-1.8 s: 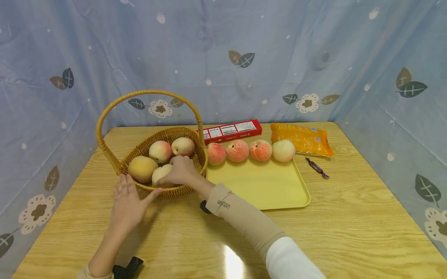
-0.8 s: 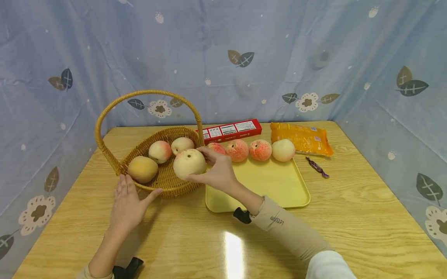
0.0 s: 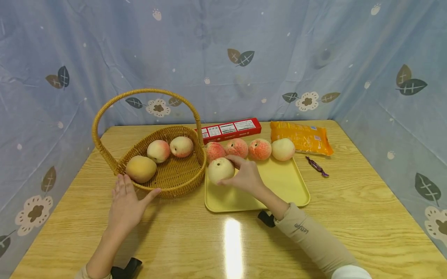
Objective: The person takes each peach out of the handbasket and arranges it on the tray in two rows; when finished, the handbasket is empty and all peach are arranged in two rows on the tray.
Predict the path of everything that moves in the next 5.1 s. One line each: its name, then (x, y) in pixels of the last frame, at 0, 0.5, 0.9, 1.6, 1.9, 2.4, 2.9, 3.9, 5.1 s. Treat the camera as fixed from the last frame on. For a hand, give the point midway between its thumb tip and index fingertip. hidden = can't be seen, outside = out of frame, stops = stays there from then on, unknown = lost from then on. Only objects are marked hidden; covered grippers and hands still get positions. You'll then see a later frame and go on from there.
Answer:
pale cream peach: (221, 171) (216, 181) stops
right hand: (221, 171) (217, 182) (215, 181) (212, 183) (212, 179) (211, 181) (206, 172) (179, 150) (176, 145)

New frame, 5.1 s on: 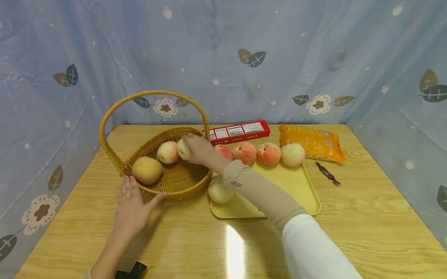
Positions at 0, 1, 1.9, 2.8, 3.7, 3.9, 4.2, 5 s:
cream peach with red speckled blush: (186, 149) (214, 157) (248, 168) (251, 183) (246, 184) stops
right hand: (183, 147) (213, 156) (248, 167) (252, 187) (245, 183) stops

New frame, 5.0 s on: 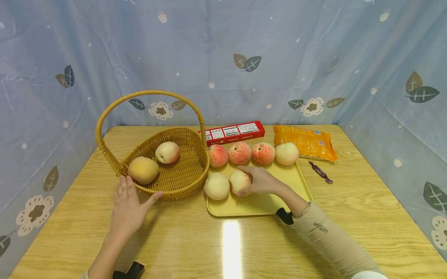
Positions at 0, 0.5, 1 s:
right hand: (238, 181) (235, 176) (214, 158)

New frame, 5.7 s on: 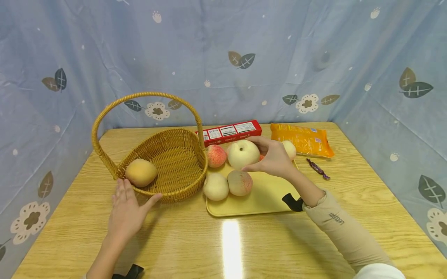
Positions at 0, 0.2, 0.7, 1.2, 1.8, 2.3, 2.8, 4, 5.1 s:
cream peach with pink tip: (243, 155) (251, 160) (266, 167) (266, 182) stops
right hand: (245, 156) (251, 159) (265, 166) (267, 181) (265, 175) (265, 179) (262, 167) (219, 176) (206, 171)

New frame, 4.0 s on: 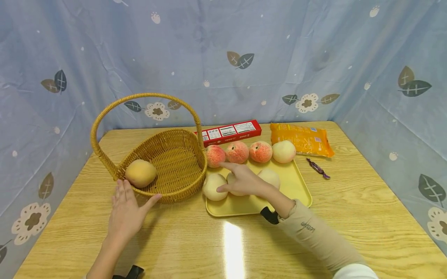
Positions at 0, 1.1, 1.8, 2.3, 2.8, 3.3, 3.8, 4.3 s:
yellow peach: (141, 173) (141, 173) (141, 173) (140, 172) (140, 173) (142, 164) (155, 151) (193, 156)
right hand: (218, 176) (205, 171) (158, 160) (149, 166) (146, 168) (148, 162) (162, 150) (203, 156)

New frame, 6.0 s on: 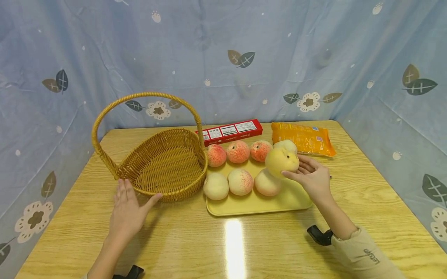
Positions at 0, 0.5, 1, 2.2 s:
yellow peach: (282, 163) (288, 166) (296, 167) (296, 180)
right hand: (291, 163) (298, 166) (307, 167) (300, 181)

